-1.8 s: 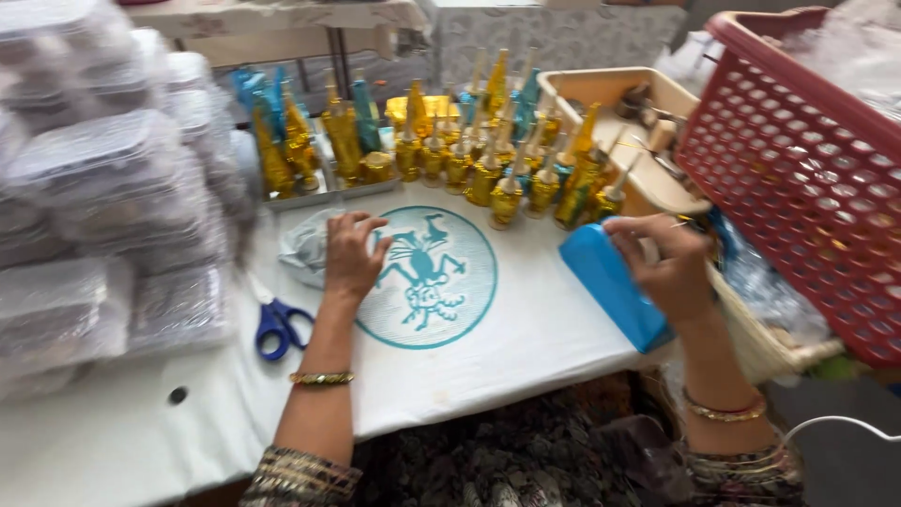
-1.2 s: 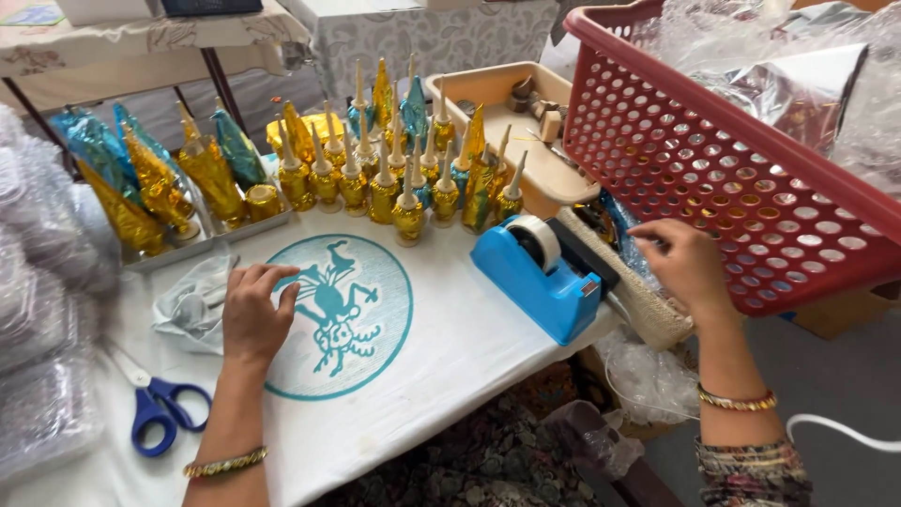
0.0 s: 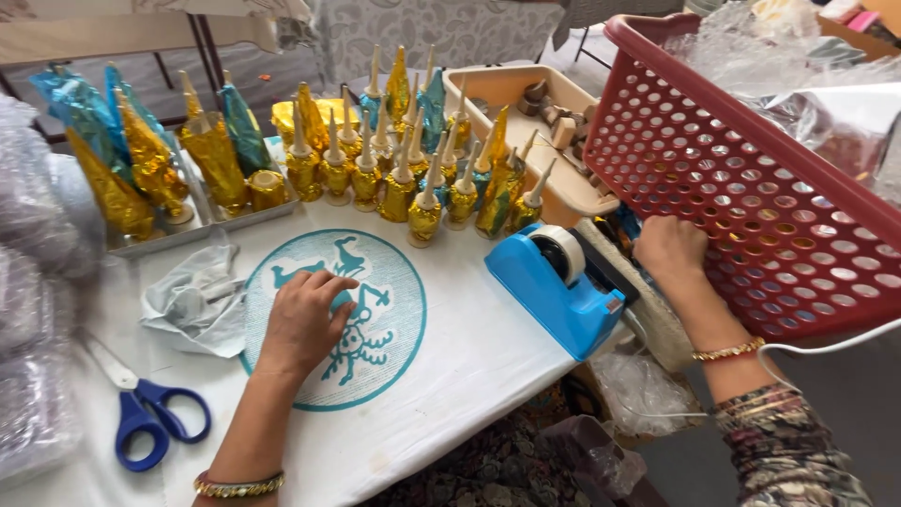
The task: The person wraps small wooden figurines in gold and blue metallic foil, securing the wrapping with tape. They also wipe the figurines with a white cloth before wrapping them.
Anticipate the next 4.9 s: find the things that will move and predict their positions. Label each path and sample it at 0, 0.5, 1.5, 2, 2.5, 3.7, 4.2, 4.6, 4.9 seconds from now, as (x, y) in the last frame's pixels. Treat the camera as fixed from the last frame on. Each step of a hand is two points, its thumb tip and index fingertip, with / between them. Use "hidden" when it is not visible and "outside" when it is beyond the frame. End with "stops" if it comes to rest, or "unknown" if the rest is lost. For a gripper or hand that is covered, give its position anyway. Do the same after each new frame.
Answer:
left hand: (355, 304)/(357, 286) (357, 309)/(356, 290) (363, 312)/(365, 290) (361, 312)/(362, 290) (342, 309)/(344, 290) outside outside outside outside
right hand: (642, 241)/(656, 244) (649, 233)/(655, 239) (638, 225)/(649, 229) (635, 235)/(645, 229) (510, 309)/(502, 279) (247, 365)/(221, 335) stops

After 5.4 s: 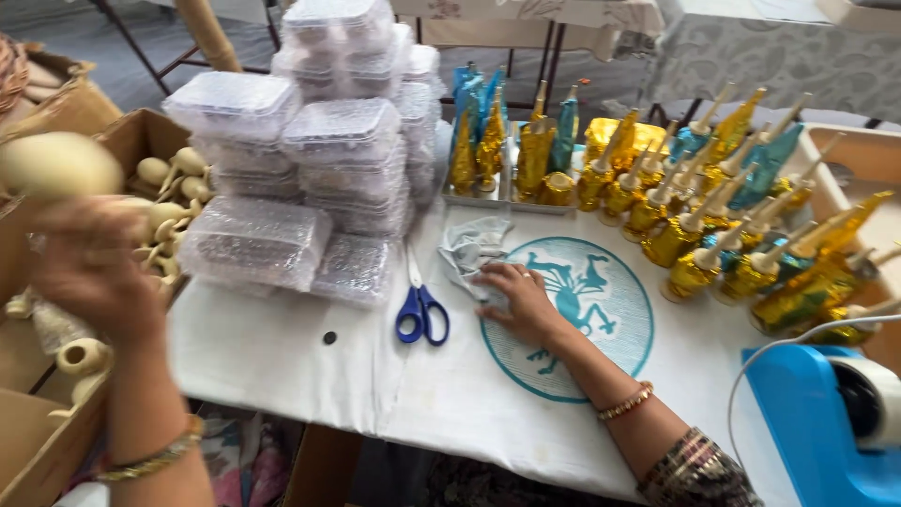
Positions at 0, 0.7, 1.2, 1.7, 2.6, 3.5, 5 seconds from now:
white cloth: (473, 249) (473, 249) (496, 238) (543, 233) (575, 233) (529, 247) (546, 293)
egg-shaped wooden figurine body: (59, 166) (567, 262) (561, 256) (549, 258) hidden (543, 261) (575, 250)
left hand: (115, 212)/(130, 217) (550, 271)/(543, 268) (487, 246)/(498, 243) (562, 226)/(560, 241) (588, 253)/(576, 251) (543, 213)/(556, 236) (552, 249)/(573, 239)
right hand: (476, 315)/(469, 281) (548, 274)/(555, 241) (551, 274)/(555, 256) (545, 278)/(547, 258) (555, 273)/(550, 272) (535, 278)/(542, 258) (551, 276)/(585, 232)

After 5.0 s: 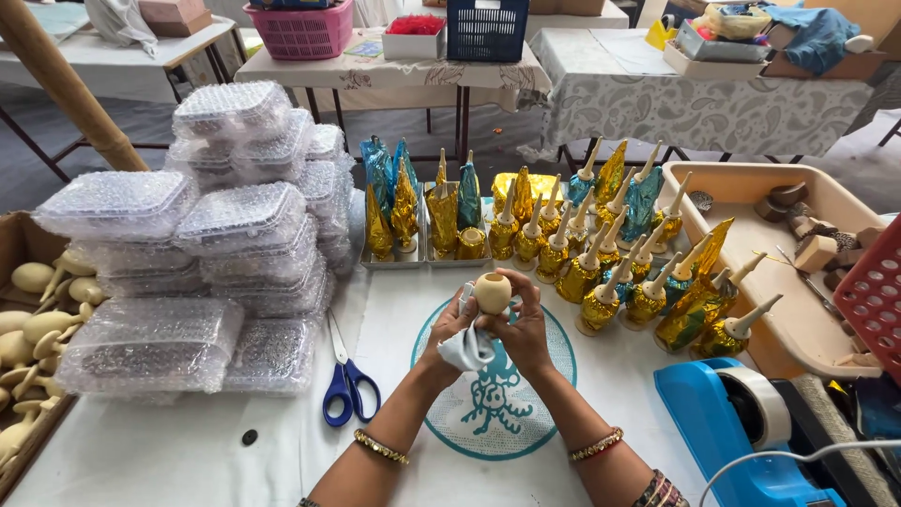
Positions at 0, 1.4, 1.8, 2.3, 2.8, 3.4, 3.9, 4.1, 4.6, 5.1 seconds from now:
white cloth: (466, 342) (455, 292) (463, 289) (455, 304) (456, 314) (474, 301) (462, 339) (472, 331) (486, 280) (503, 286)
egg-shaped wooden figurine body: (493, 293) (478, 309) (480, 312) (483, 315) (484, 313) (497, 310) (495, 320) (498, 303) hidden hidden
left hand: (468, 297)/(489, 283) (459, 290)/(459, 283) (469, 301)/(471, 287) (462, 289)/(461, 282) (469, 288)/(473, 285) (486, 298)/(482, 287) (469, 289)/(487, 293) (465, 284)/(482, 287) (498, 302)/(493, 270) (506, 319)/(520, 290)
right hand: (475, 321)/(499, 275) (480, 310)/(478, 289) (478, 307)/(471, 297) (471, 320)/(472, 297) (462, 327)/(472, 300) (472, 314)/(482, 289) (468, 337)/(480, 306) (473, 321)/(490, 280) (479, 313)/(493, 274) (481, 327)/(486, 284)

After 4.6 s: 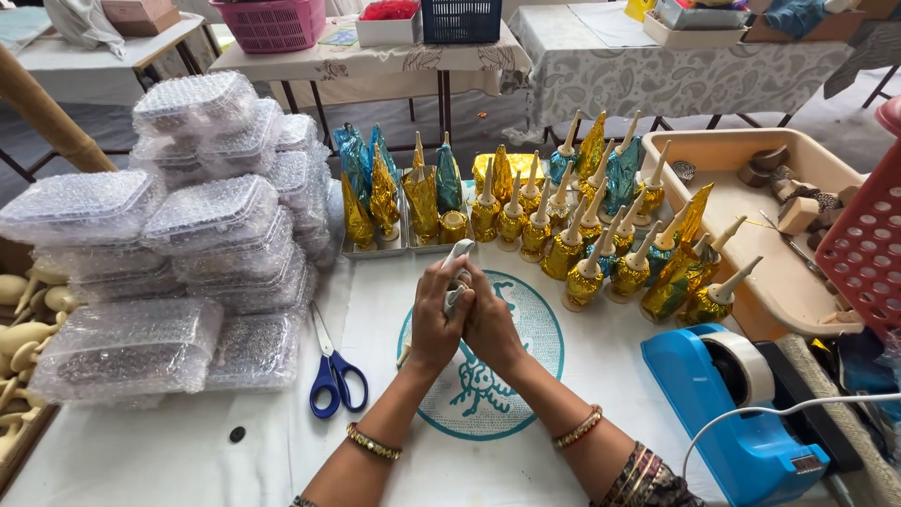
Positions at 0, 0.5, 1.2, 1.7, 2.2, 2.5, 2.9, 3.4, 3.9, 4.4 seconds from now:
white cloth: (458, 268) (476, 272) (463, 263) (460, 306) (430, 319) (448, 264) (443, 327) (466, 333) (460, 335) (437, 334)
egg-shaped wooden figurine body: hidden hidden hidden (458, 281) (439, 307) (441, 304) (443, 300) (474, 285) (464, 289) (459, 294)
left hand: (471, 288)/(464, 257) (481, 304)/(492, 275) (473, 303)/(488, 275) (434, 274)/(454, 251) (424, 268)/(451, 268) (483, 303)/(489, 276) (415, 272)/(447, 268) (448, 286)/(459, 265) (441, 292)/(450, 283) (430, 278)/(448, 282)
right hand: (456, 301)/(466, 261) (460, 315)/(462, 272) (462, 307)/(465, 296) (456, 300)/(462, 284) (443, 322)/(450, 299) (467, 301)/(469, 297) (446, 316)/(455, 294) (460, 307)/(480, 265) (457, 310)/(467, 268) (448, 315)/(448, 282)

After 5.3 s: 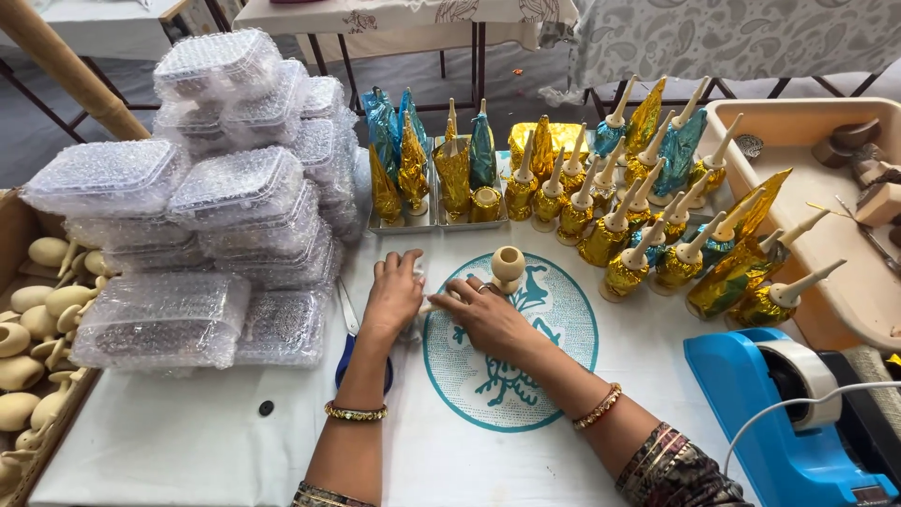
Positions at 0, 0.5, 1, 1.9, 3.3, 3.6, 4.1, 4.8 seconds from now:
white cloth: (418, 289) (472, 303) (488, 273) (461, 284) (457, 275) (453, 273) (473, 332) (427, 294)
pointed wooden figurine top: hidden (460, 263) (507, 284) (493, 288) (457, 288) (455, 284) (454, 277) (446, 305)
left hand: (421, 280)/(417, 251) (448, 268)/(454, 256) (480, 278)/(479, 259) (485, 295)/(477, 274) (462, 263)/(456, 261) (463, 267)/(463, 270) (475, 276)/(486, 285) (380, 257)/(400, 258)
right hand: (458, 318)/(432, 298) (473, 289)/(480, 276) (481, 288)/(497, 253) (479, 287)/(480, 279) (477, 291)/(476, 286) (477, 292)/(477, 283) (472, 293)/(471, 279) (453, 317)/(455, 299)

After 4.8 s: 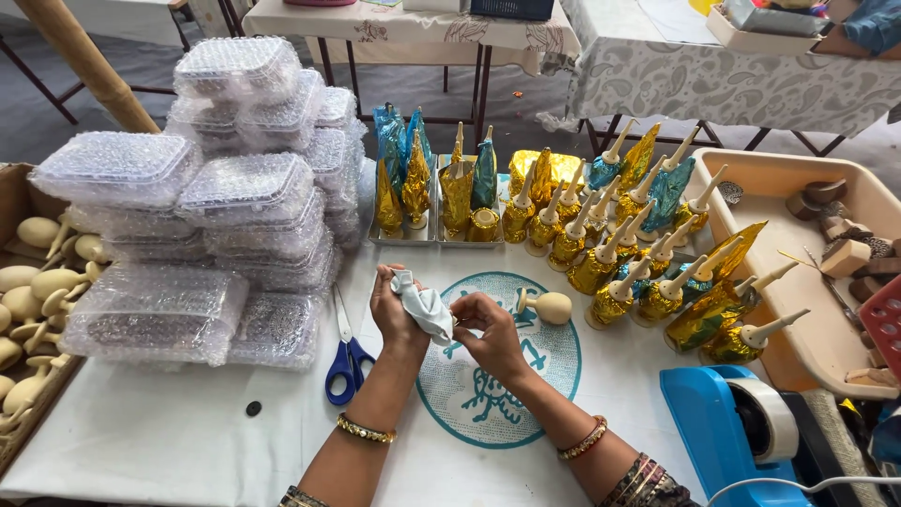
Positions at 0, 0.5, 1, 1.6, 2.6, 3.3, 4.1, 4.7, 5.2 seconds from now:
white cloth: (424, 306) (434, 317) (435, 324) (421, 292) (403, 301) stops
egg-shaped wooden figurine body: (552, 307) (552, 307) (552, 307) (552, 307) hidden (487, 291) stops
pointed wooden figurine top: (453, 323) (456, 308) (451, 303) (445, 298) (572, 291) (517, 293) (508, 297) stops
blue metallic foil sheet: hidden hidden hidden hidden (900, 428) (900, 428) (900, 428) (828, 392) (762, 359)
left hand: (381, 266)/(400, 269) (390, 266)/(417, 280) (398, 268)/(423, 293) (399, 275)/(415, 271) (540, 322)/(546, 284) (500, 314)/(489, 276) (471, 316)/(458, 253) (463, 299)/(450, 263) (454, 286)/(444, 257)
right hand: (448, 330)/(452, 313) (449, 322)/(453, 301) (446, 329)/(443, 303) (452, 322)/(454, 308) (541, 264)/(543, 258) (506, 310)/(509, 292) (646, 339)/(646, 320) (790, 415)/(861, 392) (606, 414)/(637, 348)

